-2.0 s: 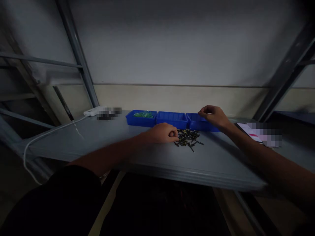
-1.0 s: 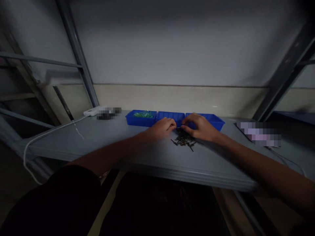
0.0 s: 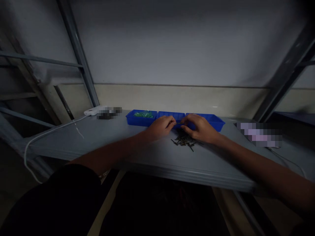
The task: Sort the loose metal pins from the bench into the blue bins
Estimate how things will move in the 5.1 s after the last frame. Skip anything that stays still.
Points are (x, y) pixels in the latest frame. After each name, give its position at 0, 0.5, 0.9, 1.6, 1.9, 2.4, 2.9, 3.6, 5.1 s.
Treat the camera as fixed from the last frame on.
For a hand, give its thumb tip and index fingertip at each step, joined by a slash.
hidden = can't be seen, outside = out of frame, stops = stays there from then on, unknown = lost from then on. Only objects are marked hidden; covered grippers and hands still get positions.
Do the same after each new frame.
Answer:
left hand: (175, 123)/(175, 125) (177, 125)/(176, 124) (176, 125)/(175, 125) (177, 123)/(175, 129) (177, 125)/(176, 123) (177, 125)/(176, 128) (175, 144)/(177, 144) (178, 131)/(177, 129) (176, 125)/(176, 127)
right hand: (184, 128)/(182, 124) (183, 125)/(183, 125) (187, 125)/(182, 123) (185, 126)/(182, 124) (185, 124)/(183, 124) (185, 121)/(183, 123) (203, 115)/(200, 116) (189, 124)/(187, 122) (184, 126)/(182, 126)

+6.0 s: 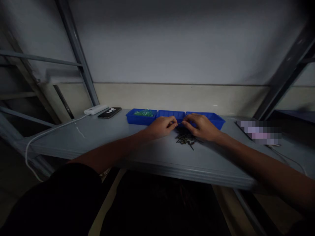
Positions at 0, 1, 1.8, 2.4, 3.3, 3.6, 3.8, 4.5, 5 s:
left hand: (177, 125)/(177, 126) (177, 124)/(176, 124) (178, 134)/(179, 134) (177, 127)/(177, 127) (175, 126)/(176, 128) (177, 126)/(179, 127) (178, 129)/(181, 127) (175, 131)/(175, 132) (180, 133)/(179, 126)
right hand: (183, 123)/(182, 125) (184, 122)/(183, 124) (195, 113)/(194, 113) (184, 127)/(182, 126) (184, 126)/(182, 125) (185, 124)/(183, 125) (193, 115)/(192, 115) (183, 126)/(183, 126) (189, 122)/(188, 123)

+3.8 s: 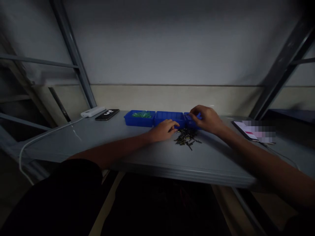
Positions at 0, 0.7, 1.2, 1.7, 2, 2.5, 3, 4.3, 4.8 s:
small metal pin: hidden hidden hidden (175, 133) (177, 129) (190, 118) hidden hidden hidden
left hand: (176, 130)/(179, 128) (173, 132)/(174, 133) (179, 133)/(177, 127) (172, 134)/(173, 135) (174, 128)/(173, 128) (171, 138)/(171, 140) (175, 130)/(173, 130) (180, 139)/(177, 136) (174, 129)/(173, 130)
right hand: (191, 116)/(190, 116) (181, 127)/(181, 127) (187, 122)/(186, 123) (185, 122)/(185, 122) (182, 130)/(182, 133) (190, 117)/(194, 120) (185, 127)/(185, 129) (197, 113)/(200, 114) (184, 131)/(182, 133)

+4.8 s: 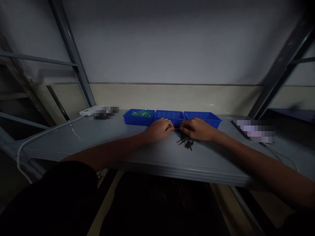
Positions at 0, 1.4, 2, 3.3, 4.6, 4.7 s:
small metal pin: (177, 129) (179, 128) (191, 118) hidden hidden hidden
left hand: (173, 128)/(173, 129) (174, 127)/(174, 128) (179, 140)/(178, 142) (175, 132)/(175, 133) (178, 129)/(178, 127) (178, 133)/(180, 130)
right hand: (184, 130)/(181, 132) (187, 128)/(185, 129) (191, 118)/(192, 119) (186, 123)/(187, 126) (184, 124)/(184, 126) (188, 119)/(188, 120)

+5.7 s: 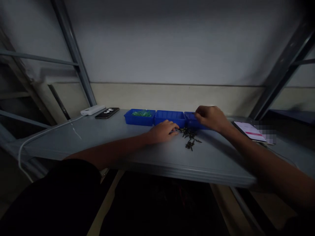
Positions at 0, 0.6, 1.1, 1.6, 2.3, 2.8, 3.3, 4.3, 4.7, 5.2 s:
left hand: (178, 133)/(179, 130) (175, 131)/(175, 133) (175, 126)/(175, 128) (176, 132)/(176, 131) (176, 126)/(176, 127) (174, 132)/(176, 130) (173, 129)/(173, 130) (176, 135)/(176, 136) (173, 130)/(173, 131) (173, 131)/(174, 133)
right hand: (195, 115)/(195, 117) (183, 128)/(183, 128) (187, 127)/(184, 129) (197, 113)/(198, 114) (186, 129)/(184, 130) (186, 131)/(185, 132) (184, 131)/(182, 132) (190, 117)/(192, 121) (185, 132)/(183, 134) (185, 134)/(182, 135)

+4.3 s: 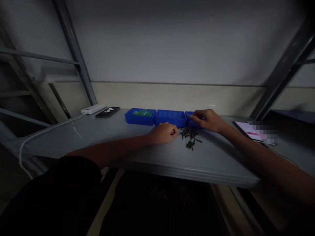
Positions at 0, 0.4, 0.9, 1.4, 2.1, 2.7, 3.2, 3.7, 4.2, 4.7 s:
pile of dark metal pins: (190, 137) (190, 137) (190, 137) (190, 137) (190, 137) (190, 137) (190, 137) (197, 139) (193, 138) (189, 137)
left hand: (177, 134)/(176, 136) (174, 130)/(174, 131) (174, 131)/(174, 132) (181, 139)/(177, 134) (175, 135)/(177, 135) (179, 131)/(180, 126) (181, 135)/(182, 129) (206, 139)/(199, 132) (210, 143)/(203, 134) (192, 139)/(189, 134)
right hand: (191, 117)/(193, 121) (186, 132)/(184, 134) (186, 133)/(183, 135) (198, 112)/(199, 113) (183, 137)/(182, 137) (191, 118)/(192, 120) (198, 112)/(200, 113) (193, 116)/(195, 118) stops

